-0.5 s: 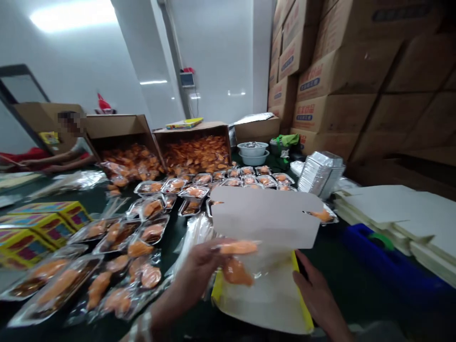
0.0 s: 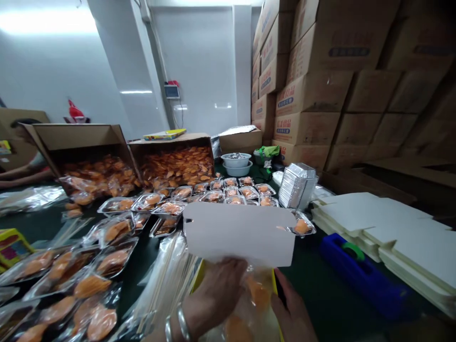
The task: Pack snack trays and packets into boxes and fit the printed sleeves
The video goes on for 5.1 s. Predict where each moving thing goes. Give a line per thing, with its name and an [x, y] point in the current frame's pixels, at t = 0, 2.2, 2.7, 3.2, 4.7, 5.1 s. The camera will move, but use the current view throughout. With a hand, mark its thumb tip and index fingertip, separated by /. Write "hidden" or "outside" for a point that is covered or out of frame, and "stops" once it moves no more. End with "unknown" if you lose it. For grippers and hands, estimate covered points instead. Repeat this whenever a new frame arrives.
yellow printed snack box: [239, 280] hidden [230, 308] [223, 282] [248, 278] [248, 292]
clear packets of orange snacks: [249, 304] hidden outside [213, 330] [257, 313] [257, 313]
sealed foil snack tray: [301, 225] [309, 217] [276, 241] [211, 288] [233, 282] [233, 282]
right hand: [273, 293]/[272, 272] [291, 201]/[292, 204] unknown

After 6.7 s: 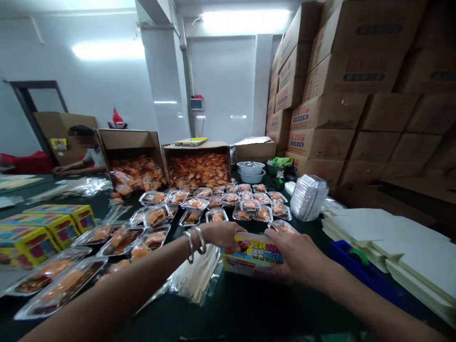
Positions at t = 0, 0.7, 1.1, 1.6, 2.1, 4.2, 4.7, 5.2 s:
left hand: [236, 253]/[247, 246] [235, 248]/[248, 231] [221, 230]/[221, 237] [219, 234]/[221, 231] [223, 247]/[234, 232] [234, 249]/[255, 239] [237, 248]/[256, 238] [240, 243]/[256, 234]
right hand: [277, 271]/[269, 245] [259, 248]/[252, 230] [258, 253]/[249, 233] [258, 249]/[249, 232] [256, 250]/[248, 232] [366, 253]/[359, 242] [384, 257]/[391, 263] [385, 284]/[398, 298]

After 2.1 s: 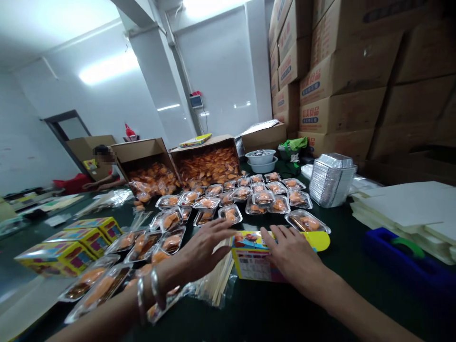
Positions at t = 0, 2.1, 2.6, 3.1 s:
yellow printed snack box: [267, 256] [271, 247] [273, 250] [273, 252]
left hand: [232, 252]/[243, 234] [248, 249]/[269, 238] [251, 247]/[270, 237] [253, 243]/[269, 232]
right hand: [272, 250]/[261, 230] [421, 249]/[408, 233] [450, 250]/outside [450, 282]/outside

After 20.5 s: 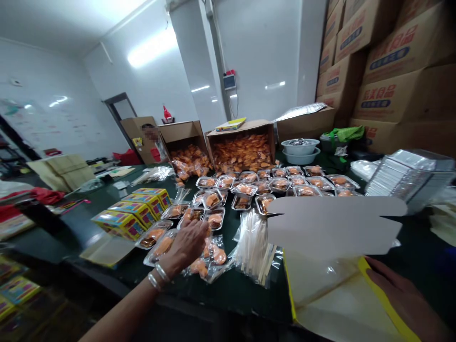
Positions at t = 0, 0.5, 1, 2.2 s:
yellow printed snack box: [338, 280] [333, 277] [327, 276] [328, 274]
clear packets of orange snacks: [215, 253] [220, 234] [339, 301] [321, 302]
left hand: [202, 240]/[212, 236] [234, 241]/[233, 240] [325, 297]/[327, 284] [222, 191]/[213, 184]
right hand: [368, 268]/[363, 261] [366, 262]/[358, 254] [364, 263]/[354, 254] [359, 260]/[355, 256]

